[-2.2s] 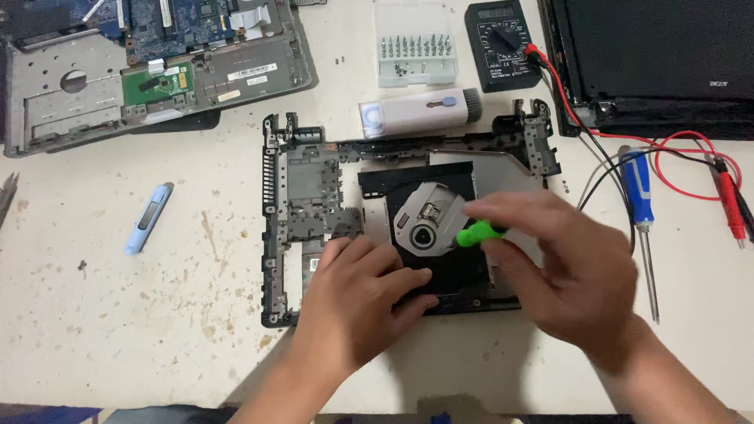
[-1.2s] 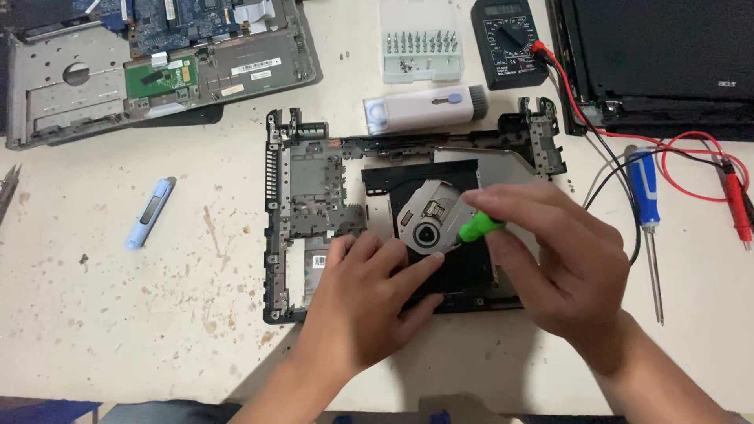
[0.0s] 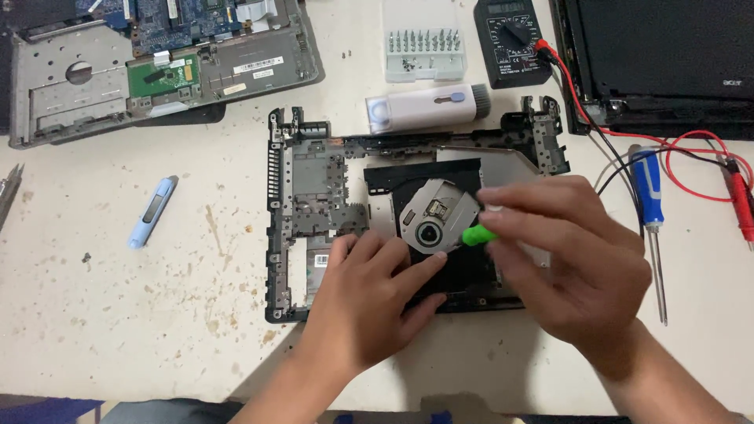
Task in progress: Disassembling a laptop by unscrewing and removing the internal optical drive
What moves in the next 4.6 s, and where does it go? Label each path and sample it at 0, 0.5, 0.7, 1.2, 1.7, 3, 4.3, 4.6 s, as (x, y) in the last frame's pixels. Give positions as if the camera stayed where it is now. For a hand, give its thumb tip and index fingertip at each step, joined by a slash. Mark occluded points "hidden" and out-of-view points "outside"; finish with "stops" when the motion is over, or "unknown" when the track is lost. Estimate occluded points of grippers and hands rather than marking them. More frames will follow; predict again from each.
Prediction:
green precision screwdriver: (479, 234) (489, 226) (486, 230) (487, 231) (492, 224) (490, 233) (491, 228) (496, 212)
right hand: (492, 235)/(488, 219) (514, 221)/(503, 209) (497, 221)/(509, 214) (499, 225)/(506, 209) (496, 231)/(507, 201) (501, 236)/(505, 219) (501, 228)/(511, 215) (487, 226)/(515, 185)

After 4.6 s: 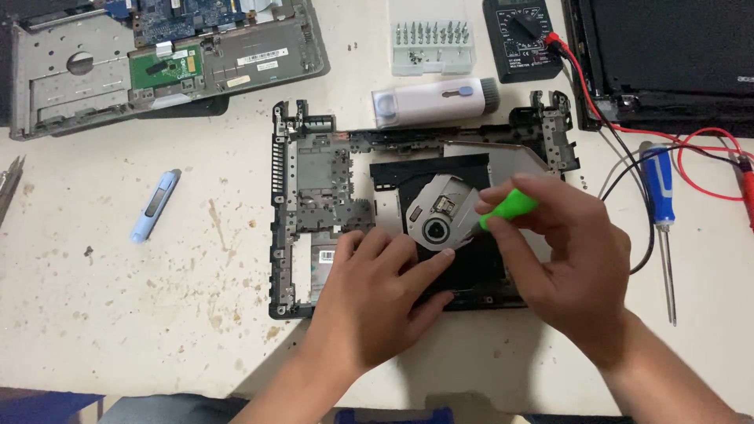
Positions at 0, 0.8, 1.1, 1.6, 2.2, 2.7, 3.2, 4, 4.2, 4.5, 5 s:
green precision screwdriver: (507, 208) (513, 211) (529, 180) (530, 178) (517, 201) (504, 236) (512, 226) (513, 240) (512, 239) (515, 236) (508, 238)
right hand: (496, 223)/(527, 181) (502, 227)/(534, 178) (513, 192)/(549, 139) (514, 182)/(552, 136) (496, 209)/(538, 167) (542, 231)/(520, 214) (509, 217)/(527, 199) (504, 226)/(530, 221) (508, 227)/(531, 220) (508, 225)/(534, 214) (505, 230)/(523, 218)

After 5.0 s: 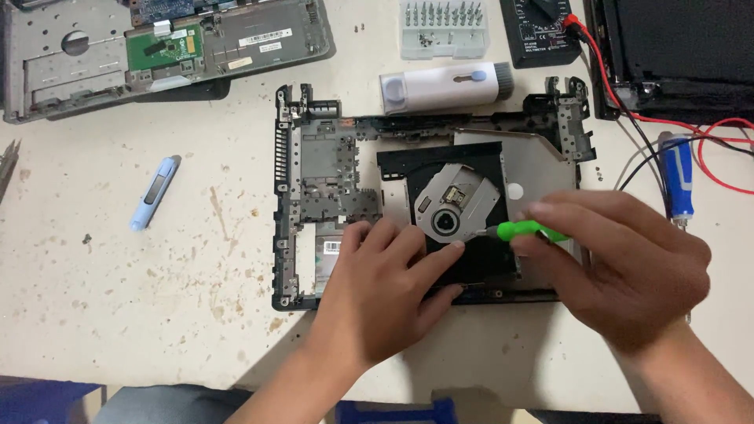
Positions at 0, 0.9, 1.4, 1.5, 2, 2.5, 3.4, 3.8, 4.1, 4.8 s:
green precision screwdriver: (523, 231) (521, 223) (521, 223) (524, 222) (529, 211) (517, 220) (509, 214) (516, 215) (513, 214) (560, 199)
small metal screwdriver bit: (474, 234) (475, 235) (475, 235) (476, 235) (480, 235) (476, 239) (477, 240) (478, 239) (480, 239) (500, 236)
left hand: (458, 285)/(458, 248) (459, 284)/(459, 248) (459, 282)/(459, 246) (458, 287)/(461, 248) (461, 286)/(461, 247) (449, 252)/(455, 227) (455, 246)/(460, 228) (457, 243)/(462, 231) (459, 241)/(463, 233) (458, 245)/(467, 239)
right hand: (520, 222)/(540, 210) (554, 224)/(540, 204) (541, 222)/(543, 199) (559, 224)/(544, 201) (549, 205)/(548, 183) (517, 223)/(536, 196) (511, 208)/(519, 184) (500, 217)/(523, 188) (499, 217)/(510, 200) (545, 203)/(577, 160)

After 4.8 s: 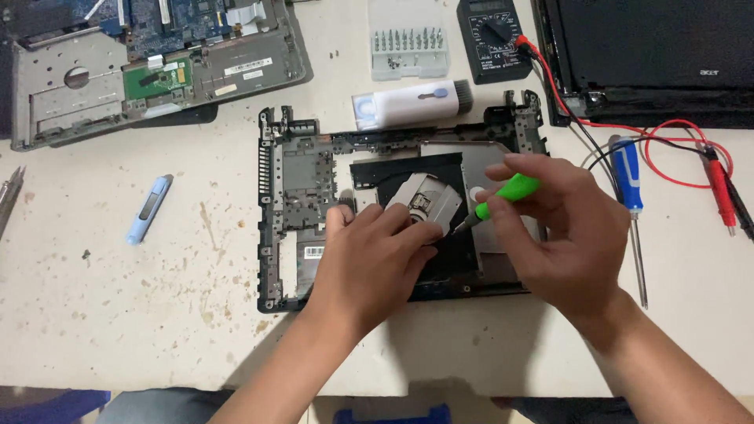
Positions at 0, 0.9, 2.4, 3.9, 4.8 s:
green precision screwdriver: (504, 196) (465, 213) (479, 247) (507, 197) (445, 238)
small metal screwdriver bit: (456, 231) hidden hidden (440, 238) hidden
left hand: (428, 244)/(435, 238) (441, 279)/(392, 175) (400, 252)/(406, 233) (415, 266)/(430, 243) (415, 264)/(430, 240)
right hand: (493, 200)/(515, 161) (466, 225)/(447, 192) (475, 259)/(439, 222) (467, 201)/(488, 198) (441, 248)/(442, 222)

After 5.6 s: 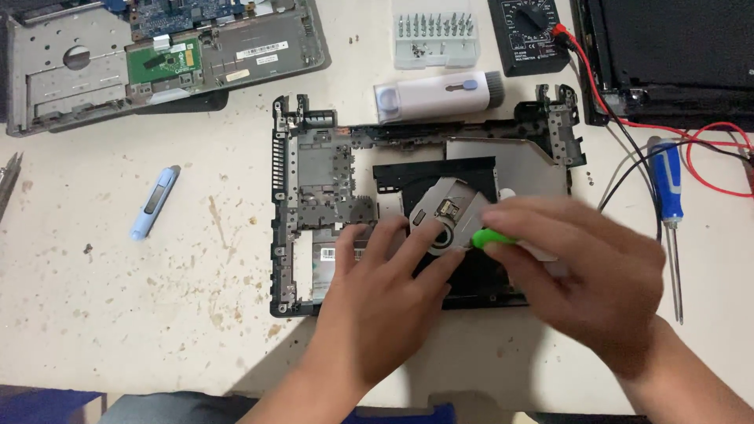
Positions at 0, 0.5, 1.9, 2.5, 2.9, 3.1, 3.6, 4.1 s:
green precision screwdriver: (491, 238) (496, 234) (503, 227) (511, 221) (526, 202) (520, 212) (516, 234) (492, 235)
left hand: (440, 277)/(459, 250) (441, 279)/(456, 253) (420, 279)/(457, 253) (414, 276)/(454, 253) (409, 277)/(456, 254) (418, 280)/(457, 253) (415, 280)/(455, 251) (423, 281)/(453, 258)
right hand: (493, 238)/(494, 219) (529, 231)/(507, 216) (522, 216)/(521, 206) (534, 214)/(532, 192) (570, 193)/(548, 161) (552, 202)/(554, 173) (509, 247)/(512, 224) (489, 251)/(536, 248)

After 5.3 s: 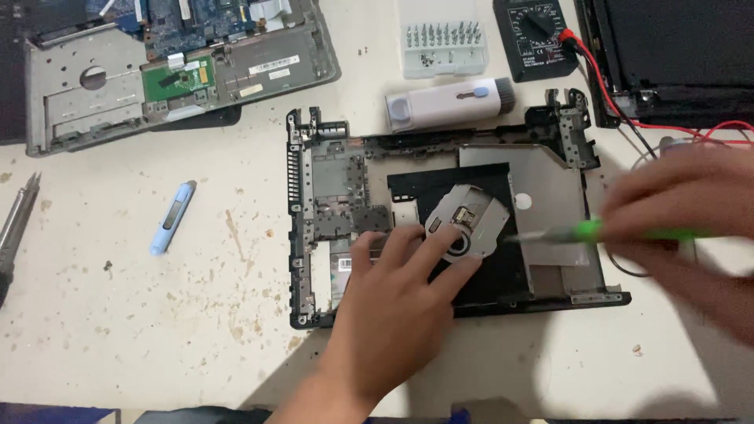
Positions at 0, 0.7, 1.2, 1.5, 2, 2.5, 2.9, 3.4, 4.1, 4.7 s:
green precision screwdriver: (601, 231) (476, 288) hidden hidden hidden hidden hidden (451, 264) (485, 290) (496, 318)
small metal screwdriver bit: (515, 239) (482, 281) outside (456, 16) (446, 26) hidden hidden hidden hidden hidden
small metal screwdriver bit: hidden hidden hidden hidden hidden hidden (442, 25) (489, 253) (502, 285) (502, 315)
left hand: (431, 293)/(474, 265) (489, 295)/(479, 300) (473, 264)/(476, 294) (470, 256)/(488, 273) (476, 269)/(489, 281) (474, 270)/(489, 278) (475, 261)/(490, 276) (466, 264)/(480, 253) (489, 300)/(496, 284) (499, 322)/(506, 311)
right hand: (607, 245)/(586, 232) (500, 282)/(481, 276) outside (458, 0)/(454, 6) (455, 17)/(451, 23) (459, 3)/(472, 30) outside/(457, 28) (507, 240)/(491, 248) (529, 274)/(517, 278) (508, 315)/(508, 304)

